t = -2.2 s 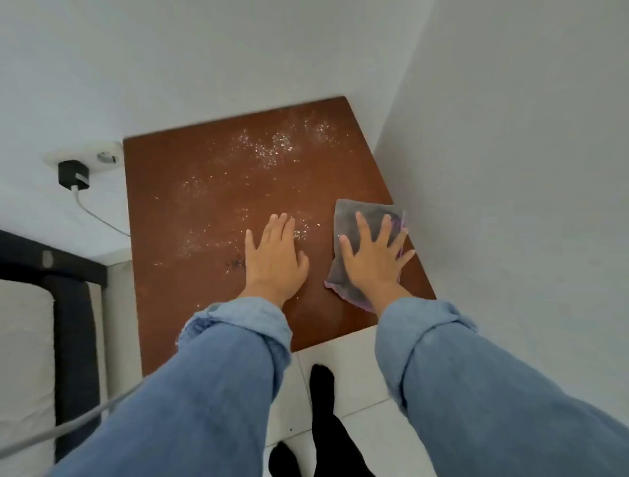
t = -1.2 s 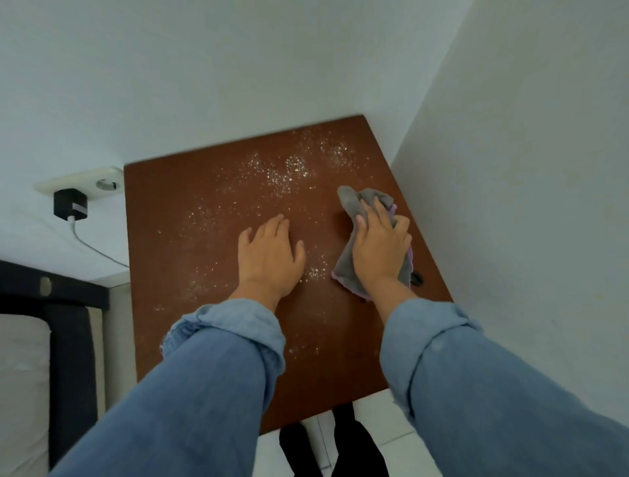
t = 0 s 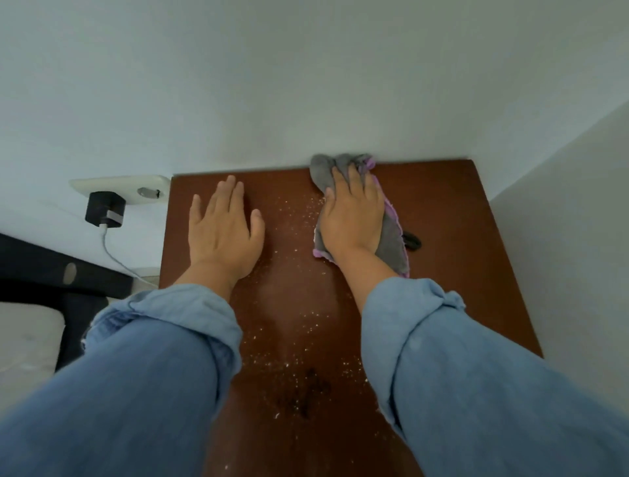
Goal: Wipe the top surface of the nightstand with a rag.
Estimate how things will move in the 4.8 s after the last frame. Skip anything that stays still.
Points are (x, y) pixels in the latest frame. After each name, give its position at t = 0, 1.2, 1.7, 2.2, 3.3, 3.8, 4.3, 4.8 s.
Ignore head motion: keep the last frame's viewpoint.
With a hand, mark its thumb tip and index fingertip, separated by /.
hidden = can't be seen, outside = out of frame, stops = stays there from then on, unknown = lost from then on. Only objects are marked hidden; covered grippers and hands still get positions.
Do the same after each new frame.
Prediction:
gray and purple rag: (360, 214) (173, 242) (217, 263) (442, 296) (276, 326) (179, 344) (195, 376) (483, 408)
left hand: (254, 210)/(237, 182) (98, 267)/(120, 265) (133, 306)/(119, 300) (267, 332)/(227, 290) (170, 356)/(147, 321) (59, 374)/(115, 336) (116, 437)/(117, 392) outside/(281, 429)
right hand: (333, 189)/(340, 166) (127, 217)/(129, 207) (209, 212)/(208, 202) (460, 257)/(454, 246) (250, 304)/(255, 278) (142, 323)/(148, 304) (185, 338)/(187, 321) (507, 386)/(498, 360)

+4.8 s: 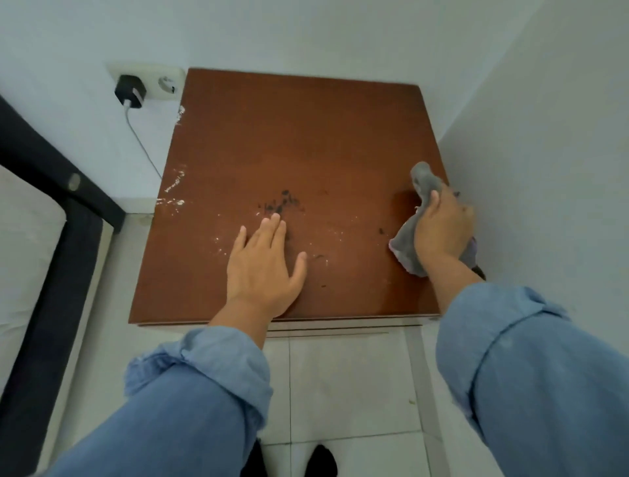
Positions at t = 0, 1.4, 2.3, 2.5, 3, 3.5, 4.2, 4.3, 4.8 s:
gray and purple rag: (425, 224) (188, 257) (433, 287) (422, 288) (297, 296) (152, 300) (203, 121) (205, 102) (217, 112)
left hand: (301, 248)/(281, 215) (123, 287)/(149, 279) (176, 291)/(149, 279) (180, 293)/(151, 280) (145, 304)/(149, 282) (87, 314)/(118, 296) (141, 166)/(172, 184) (138, 145)/(180, 172) (137, 161)/(173, 175)
right hand: (438, 193)/(437, 191) (155, 225)/(159, 220) (444, 258)/(436, 255) (429, 260)/(422, 258) (282, 264)/(290, 255) (122, 264)/(133, 266) (180, 69)/(183, 76) (184, 55)/(190, 66) (189, 84)/(193, 93)

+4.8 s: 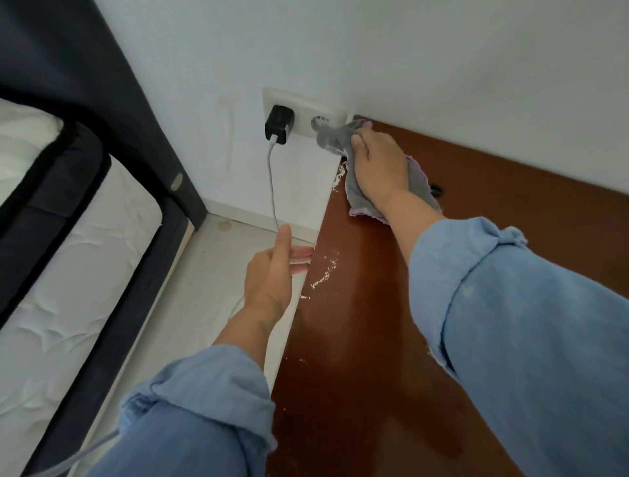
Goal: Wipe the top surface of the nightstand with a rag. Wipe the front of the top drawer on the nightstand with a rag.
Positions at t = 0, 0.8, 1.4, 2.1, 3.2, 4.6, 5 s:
gray and purple rag: (377, 173) outside outside outside outside outside outside
left hand: (280, 225)/(314, 250) (207, 451)/(262, 461) outside outside outside/(236, 470) outside outside
right hand: (360, 135)/(354, 142) (271, 432)/(264, 418) outside outside outside outside outside

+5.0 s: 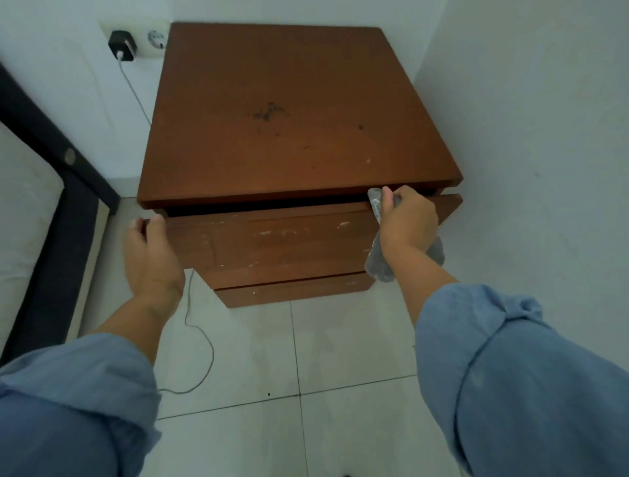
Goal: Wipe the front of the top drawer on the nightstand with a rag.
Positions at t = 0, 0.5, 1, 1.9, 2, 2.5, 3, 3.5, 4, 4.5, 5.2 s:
gray and purple rag: (393, 239) (284, 247) (233, 248) (234, 236) (233, 239) (266, 261) (283, 226) (299, 262) (319, 221) (332, 262) (368, 249)
wooden drawer with lock: (300, 244) (309, 239) (296, 242) (294, 251) (294, 252) (298, 241) (303, 228) (297, 222) stops
left hand: (156, 214)/(171, 220) (139, 219)/(168, 218) (133, 220)/(158, 214) (134, 240)/(161, 227) (136, 241)/(162, 227) (170, 245)/(150, 216) (229, 248)/(203, 216) (237, 249)/(201, 215) (280, 243)/(272, 207) (284, 249)/(271, 208) (328, 241)/(328, 198)
right hand: (393, 184)/(391, 206) (255, 191)/(264, 209) (162, 213)/(182, 224) (175, 239)/(171, 225) (187, 251)/(175, 232) (249, 269)/(230, 265) (261, 219)/(235, 213) (293, 264)/(273, 253) (303, 211)/(295, 201) (326, 262)/(315, 252) (361, 245)/(352, 236)

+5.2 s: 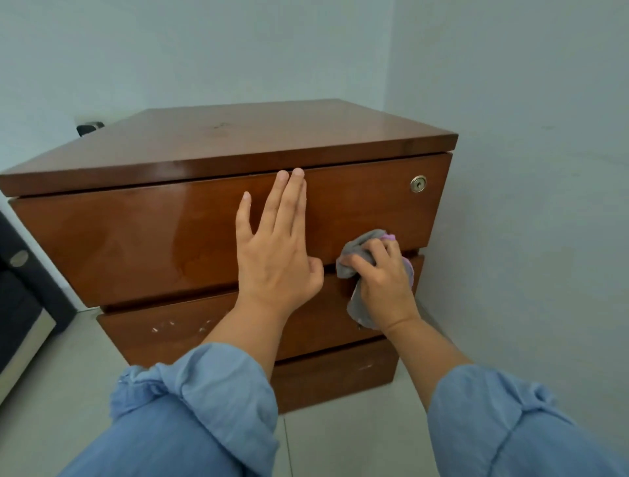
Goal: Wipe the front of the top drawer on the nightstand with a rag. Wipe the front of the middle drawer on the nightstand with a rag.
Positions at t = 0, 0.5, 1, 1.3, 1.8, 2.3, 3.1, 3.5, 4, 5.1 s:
gray and purple rag: (374, 273) (438, 206) (420, 240) (421, 307) (397, 322) (327, 332) (329, 342) (422, 320) (407, 317) (280, 353)
plain wooden drawer: (280, 325) (280, 325) (280, 325) (280, 325) (280, 325) (270, 326) (271, 342) stops
left hand: (309, 253)/(295, 177) (373, 238)/(369, 167) (384, 236)/(373, 164) (384, 241)/(372, 171) (290, 338)/(278, 288) (263, 335)/(237, 286) (271, 318)/(241, 275) (267, 337)/(241, 286) (291, 334)/(267, 281) (159, 350)/(132, 299)
right hand: (361, 267)/(347, 261) (444, 186)/(425, 173) (421, 216)/(413, 215) (421, 275)/(408, 270) (395, 293)/(380, 264) (319, 308)/(304, 263) (345, 303)/(333, 263) (424, 266)/(416, 252) (415, 273)/(396, 268) (281, 293)/(270, 290)

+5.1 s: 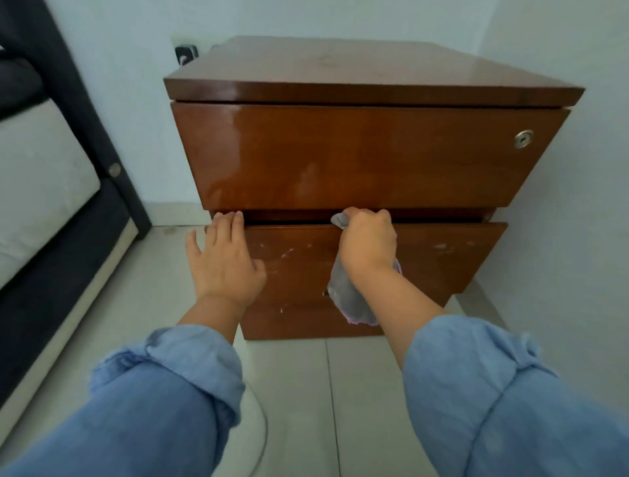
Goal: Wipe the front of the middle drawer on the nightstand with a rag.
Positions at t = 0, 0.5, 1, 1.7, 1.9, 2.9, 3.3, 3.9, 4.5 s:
gray and purple rag: (353, 275) (271, 276) (255, 268) (296, 275) (292, 292) (355, 287) (375, 260) (408, 267) (419, 309)
left hand: (256, 254)/(236, 209) (221, 264)/(210, 220) (206, 280)/(193, 235) (220, 279)/(217, 247) (232, 283)/(219, 251) (296, 315)/(299, 271) (336, 295)/(335, 248) (360, 283)/(368, 233) (386, 269)/(380, 216)
right hand: (363, 225)/(350, 221) (273, 228)/(259, 215) (239, 242)/(227, 232) (280, 298)/(249, 288) (289, 316)/(266, 304) (347, 293)/(330, 284) (370, 264)/(354, 241) (406, 266)/(401, 247) (418, 307)/(406, 289)

